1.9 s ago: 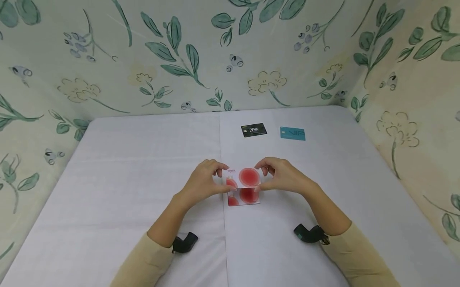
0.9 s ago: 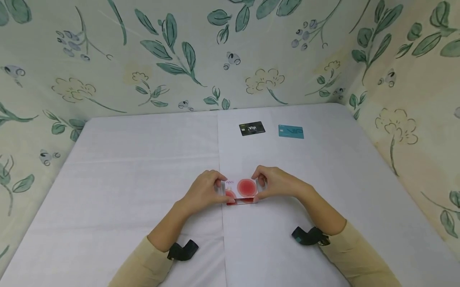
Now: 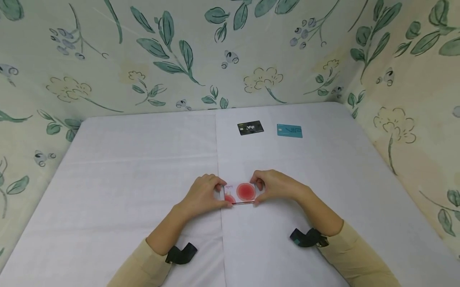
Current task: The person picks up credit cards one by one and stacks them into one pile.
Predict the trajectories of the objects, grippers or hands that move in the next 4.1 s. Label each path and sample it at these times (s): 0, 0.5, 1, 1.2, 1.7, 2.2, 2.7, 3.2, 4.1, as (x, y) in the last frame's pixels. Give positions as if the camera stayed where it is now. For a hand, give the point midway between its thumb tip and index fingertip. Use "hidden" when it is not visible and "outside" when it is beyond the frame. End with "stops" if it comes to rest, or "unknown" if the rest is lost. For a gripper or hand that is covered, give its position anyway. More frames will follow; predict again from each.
left hand: (231, 197) (230, 198) (231, 198) (231, 198) (232, 196) (236, 186) (240, 176) (241, 162) (239, 138)
right hand: (256, 196) (256, 196) (258, 196) (258, 195) (258, 193) (259, 180) (262, 166) (266, 148) (267, 132)

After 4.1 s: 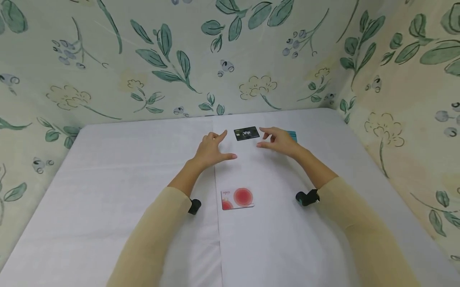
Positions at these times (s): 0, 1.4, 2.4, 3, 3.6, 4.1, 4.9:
black VIP card: (247, 133) (244, 136) (241, 142) (241, 144) stops
left hand: (235, 143) (246, 145) (237, 144) stops
right hand: (262, 137) (254, 140) (253, 141) (252, 142) stops

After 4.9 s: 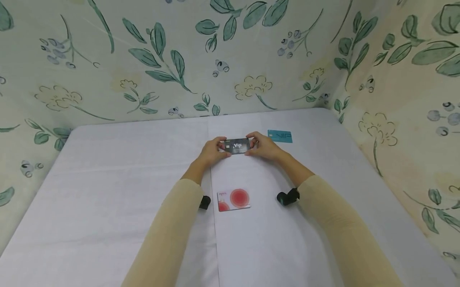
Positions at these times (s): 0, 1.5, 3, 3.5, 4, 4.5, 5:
black VIP card: (237, 146) (235, 148) (230, 153) (229, 160) (229, 169) (231, 180) (232, 187)
left hand: (231, 146) (231, 149) (225, 156) (223, 163) (223, 173) (224, 184) (226, 191)
right hand: (249, 145) (248, 149) (244, 153) (244, 160) (245, 171) (247, 182) (248, 188)

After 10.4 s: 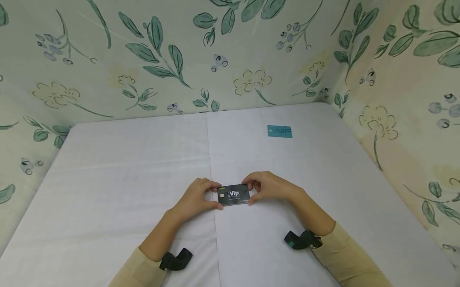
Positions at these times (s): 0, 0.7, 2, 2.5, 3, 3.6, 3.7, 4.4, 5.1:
black VIP card: (234, 195) (243, 195) stops
teal VIP card: (280, 132) (280, 132) (280, 132) (280, 132) (280, 132) (280, 131) (279, 131) (276, 135) (272, 140)
left hand: (225, 199) (225, 191) (249, 149) (264, 139) (271, 138) (277, 141) (278, 141) (275, 144) (270, 147)
right hand: (249, 196) (252, 190) (274, 151) (282, 143) (288, 142) (290, 141) (290, 142) (288, 145) (286, 141)

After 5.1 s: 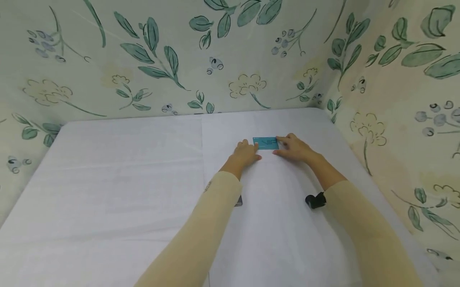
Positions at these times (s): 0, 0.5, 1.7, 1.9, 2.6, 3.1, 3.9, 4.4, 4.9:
teal VIP card: (266, 143) (265, 145) (264, 152) (263, 153) (264, 153) (264, 153) (264, 153) (263, 152) (259, 154)
left hand: (264, 150) (262, 152) (258, 152) (258, 153) (259, 155) (259, 155) (261, 155) (258, 152) (254, 154)
right hand: (279, 144) (279, 145) (278, 150) (276, 150) (278, 151) (278, 151) (276, 152) (276, 153) (272, 155)

